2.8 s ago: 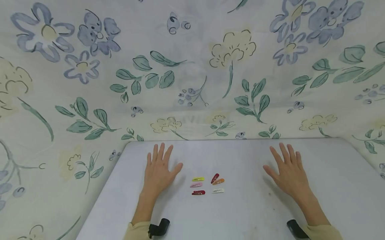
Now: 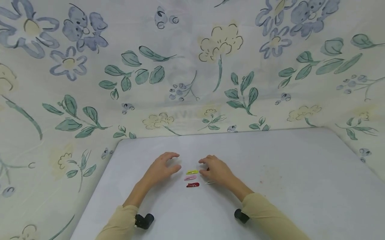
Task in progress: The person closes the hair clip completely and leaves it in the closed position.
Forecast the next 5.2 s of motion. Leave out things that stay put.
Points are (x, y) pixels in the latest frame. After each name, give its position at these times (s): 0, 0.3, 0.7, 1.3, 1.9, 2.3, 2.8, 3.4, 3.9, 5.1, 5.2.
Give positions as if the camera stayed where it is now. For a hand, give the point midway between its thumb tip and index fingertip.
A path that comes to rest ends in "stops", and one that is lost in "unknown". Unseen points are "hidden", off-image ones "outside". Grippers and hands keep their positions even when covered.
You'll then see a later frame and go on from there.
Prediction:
yellow hair clip: (192, 172) (192, 172) (192, 172) (193, 172) (193, 173) (193, 173) (194, 171) (194, 167) (197, 165) (212, 155) (212, 154)
left hand: (171, 160) (176, 163) (180, 165) (181, 169) (181, 170) (181, 171) (180, 169) (181, 166) (185, 163) (200, 155) (201, 154)
right hand: (190, 167) (188, 168) (187, 169) (186, 170) (186, 171) (187, 171) (187, 171) (187, 168) (190, 165) (204, 155) (205, 154)

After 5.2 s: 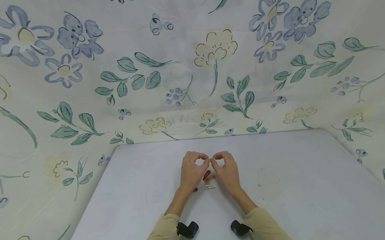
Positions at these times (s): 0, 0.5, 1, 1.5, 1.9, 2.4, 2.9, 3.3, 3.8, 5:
yellow hair clip: (210, 158) (213, 157) (214, 157) (213, 157) (213, 157) (210, 158) (207, 158) (201, 159) (196, 161) (190, 170)
left hand: (198, 158) (201, 156) (202, 157) (201, 157) (200, 157) (198, 158) (194, 160) (189, 160) (183, 161) (178, 171)
right hand: (203, 158) (207, 156) (207, 157) (207, 157) (206, 156) (203, 158) (200, 160) (195, 160) (190, 161) (184, 170)

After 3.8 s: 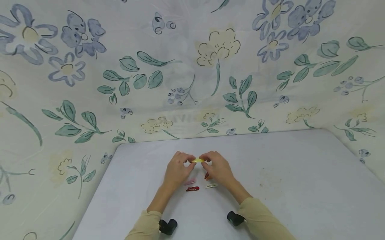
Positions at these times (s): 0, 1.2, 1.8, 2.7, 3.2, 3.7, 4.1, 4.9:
yellow hair clip: (198, 161) (192, 169) stops
left hand: (185, 160) (180, 170) (179, 171) (178, 170) (177, 173) (177, 179) stops
right hand: (191, 161) (186, 168) (186, 169) (185, 169) (184, 172) (183, 176) stops

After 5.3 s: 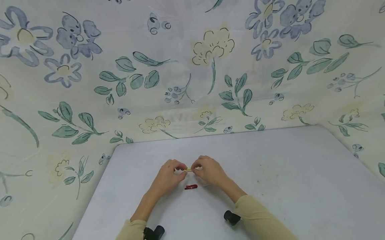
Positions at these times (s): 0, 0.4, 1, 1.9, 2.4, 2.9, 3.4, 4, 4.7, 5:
pink hair clip: (189, 170) (195, 162) (203, 157) (210, 155) (211, 157) (211, 157) (210, 158) (208, 159) (205, 162) (204, 163)
left hand: (177, 171) (182, 163) (190, 158) (198, 156) (199, 157) (199, 158) (198, 159) (196, 161) (193, 164) (191, 164)
right hand: (183, 170) (188, 160) (196, 156) (203, 155) (204, 155) (204, 156) (203, 157) (202, 160) (198, 164) (197, 164)

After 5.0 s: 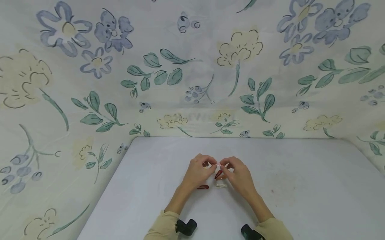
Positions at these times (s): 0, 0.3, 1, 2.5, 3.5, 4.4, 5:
pink hair clip: (218, 164) (215, 163) (205, 168) (202, 175) stops
left hand: (205, 164) (202, 162) (193, 167) (190, 174) (189, 174) (190, 185) (189, 187)
right hand: (211, 165) (207, 164) (197, 167) (195, 171) (195, 172) (195, 183) (193, 187)

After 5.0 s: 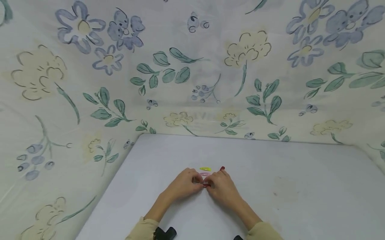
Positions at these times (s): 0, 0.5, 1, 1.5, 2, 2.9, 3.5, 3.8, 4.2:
dark red hair clip: (205, 186) (205, 186) (204, 185) (208, 177) (214, 168) (225, 164) stops
left hand: (192, 184) (193, 184) (192, 182) (194, 177) (203, 167) (214, 164) stops
right hand: (196, 184) (197, 184) (197, 183) (200, 177) (207, 168) (218, 164) stops

